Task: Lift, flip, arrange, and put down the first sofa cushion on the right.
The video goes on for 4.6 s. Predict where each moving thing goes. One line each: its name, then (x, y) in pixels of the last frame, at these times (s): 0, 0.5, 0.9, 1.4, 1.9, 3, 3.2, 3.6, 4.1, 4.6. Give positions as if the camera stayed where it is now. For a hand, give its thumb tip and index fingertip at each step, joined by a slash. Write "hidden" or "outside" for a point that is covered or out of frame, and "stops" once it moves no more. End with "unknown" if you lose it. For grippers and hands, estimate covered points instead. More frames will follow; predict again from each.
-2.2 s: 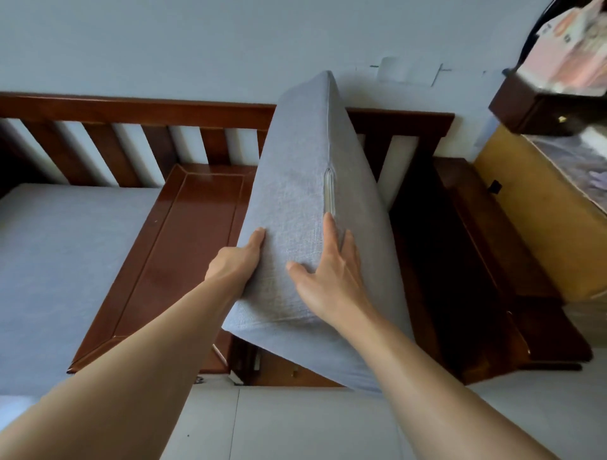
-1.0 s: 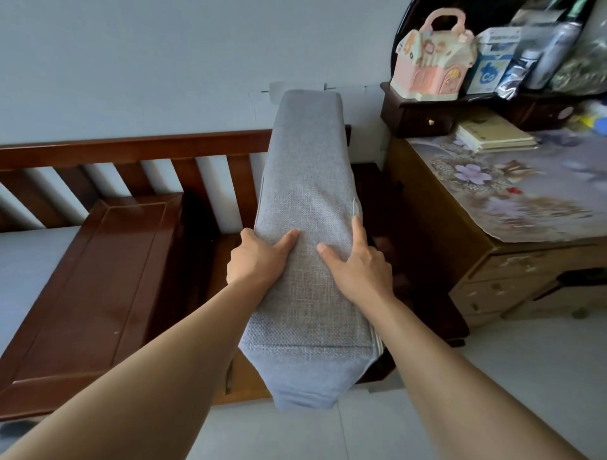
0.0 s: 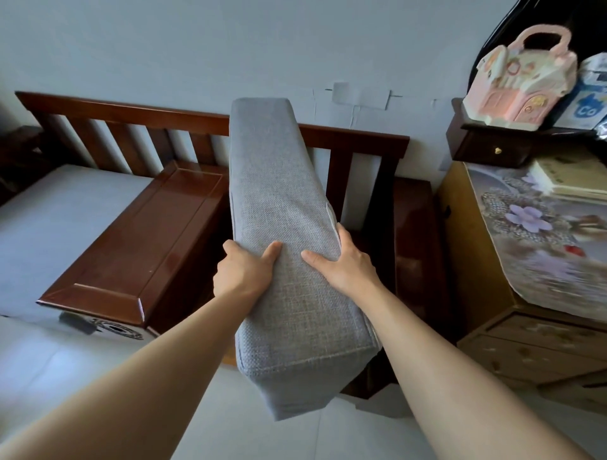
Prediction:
grey fabric sofa cushion: (289, 258) (260, 237) (233, 222) (177, 203) (183, 200) (279, 263) (294, 265) (313, 262) (332, 276) (327, 279)
left hand: (277, 239)/(240, 251) (249, 212)/(208, 229) (222, 197)/(176, 210) (157, 180)/(114, 189) (159, 181)/(132, 193) (263, 267)/(224, 275) (283, 270)/(246, 276) (300, 266)/(264, 273) (350, 288)/(316, 272) (368, 299)/(344, 275)
right hand: (300, 249)/(337, 221) (262, 234)/(295, 218) (230, 224)/(264, 211) (158, 208)/(206, 196) (182, 190)/(214, 172) (280, 267)/(309, 236) (297, 270)/(325, 240) (313, 266)/(335, 236) (352, 276)/(371, 258) (366, 276)/(381, 271)

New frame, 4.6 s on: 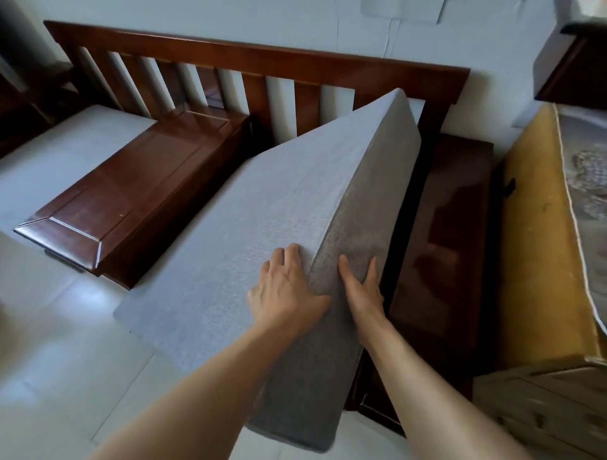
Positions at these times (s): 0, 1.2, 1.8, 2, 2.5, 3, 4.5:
grey fabric sofa cushion: (280, 251) (282, 238) (290, 225) (293, 218) (307, 207) (307, 217) (253, 246)
left hand: (328, 290)/(300, 249) (340, 239)/(373, 245) (354, 251)/(392, 252) (366, 252)/(395, 251) (399, 238)/(392, 242) (397, 243)/(387, 248) (263, 277)/(278, 252)
right hand: (340, 256)/(374, 255) (329, 262)/(370, 250) (337, 277)/(384, 262) (349, 273)/(392, 269) (368, 249)/(376, 272) (372, 259)/(376, 276) (267, 283)/(297, 270)

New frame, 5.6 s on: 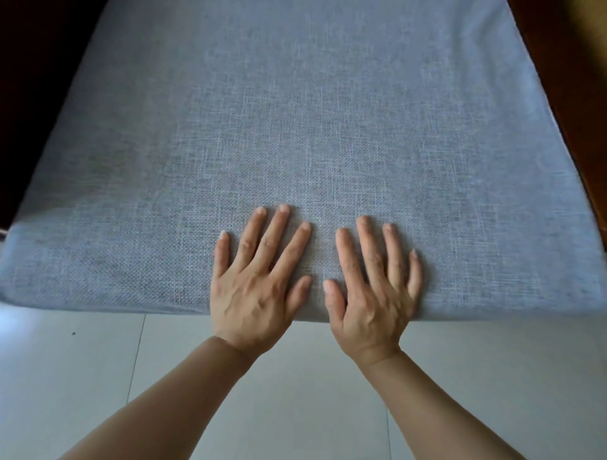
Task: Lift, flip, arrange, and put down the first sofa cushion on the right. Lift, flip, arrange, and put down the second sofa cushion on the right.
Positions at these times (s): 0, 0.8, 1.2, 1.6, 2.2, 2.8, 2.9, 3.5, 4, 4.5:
grey fabric sofa cushion: (303, 114) (309, 69) (318, 42) stops
left hand: (308, 270)/(300, 223) (307, 233)/(307, 188) (315, 247)/(314, 190) (286, 252)/(267, 165) unknown
right hand: (328, 268)/(346, 225) (327, 237)/(342, 193) (331, 249)/(341, 186) (364, 257)/(380, 162) unknown

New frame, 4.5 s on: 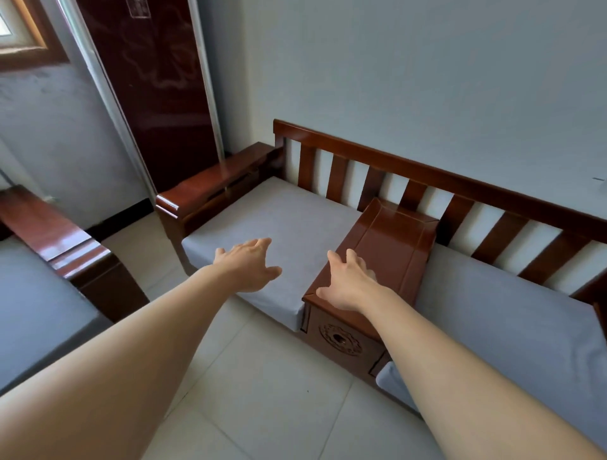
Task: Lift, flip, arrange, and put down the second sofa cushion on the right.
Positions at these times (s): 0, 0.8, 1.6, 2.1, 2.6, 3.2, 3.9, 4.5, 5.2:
grey fabric sofa cushion: (275, 232) (275, 232) (275, 232) (275, 232) (275, 232) (273, 232) (277, 234) (269, 254) (272, 269)
left hand: (283, 263)/(270, 233) (213, 189)/(210, 172) (217, 202)/(225, 190) (226, 251)/(238, 235) (227, 272)/(239, 251) (215, 267)/(224, 265) (221, 264)/(226, 268) (195, 286)/(199, 291) (200, 283)/(203, 278)
right hand: (318, 286)/(330, 249) (231, 195)/(246, 175) (228, 208)/(248, 194) (237, 263)/(252, 242) (247, 281)/(253, 262) (245, 283)/(243, 277) (245, 279)/(242, 276) (217, 302)/(216, 300) (205, 287)/(215, 281)

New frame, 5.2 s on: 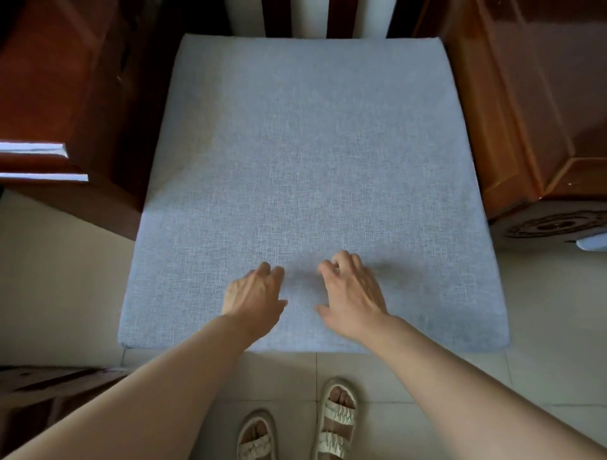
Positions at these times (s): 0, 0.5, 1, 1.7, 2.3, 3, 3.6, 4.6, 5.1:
left hand: (289, 292)/(281, 275) (246, 135)/(235, 109) (194, 50)/(191, 23) (322, 46)/(311, 22) (382, 129)/(369, 110) (212, 212)/(189, 192) (336, 254)/(319, 227) (440, 252)/(411, 221) (428, 256)/(388, 231)
right hand: (314, 297)/(320, 269) (267, 151)/(274, 105) (213, 32)/outside (353, 35)/(363, 13) (400, 143)/(408, 127) (215, 197)/(218, 168) (361, 266)/(370, 232) (463, 249)/(453, 205) (442, 231)/(421, 191)

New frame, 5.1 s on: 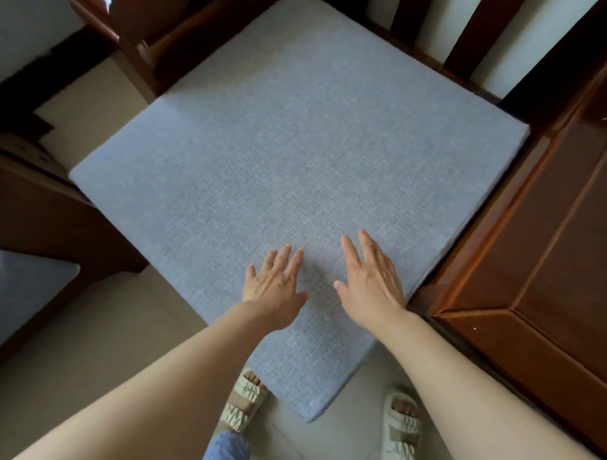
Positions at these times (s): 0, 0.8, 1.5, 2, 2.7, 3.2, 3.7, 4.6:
grey fabric sofa cushion: (303, 175) (303, 175) (303, 175) (303, 175) (279, 197) (283, 181) (324, 131) (301, 21)
left hand: (308, 287)/(298, 242) (346, 377)/(322, 334) (343, 379)/(334, 357) (335, 366)/(345, 361) (323, 360)/(344, 351) (320, 357)/(343, 368) (323, 369)/(333, 379) (327, 314)/(304, 350)
right hand: (335, 275)/(347, 229) (375, 368)/(344, 327) (356, 354)/(347, 332) (362, 339)/(366, 344) (362, 326)/(357, 326) (357, 326)/(364, 344) (353, 323)/(361, 343) (382, 296)/(359, 185)

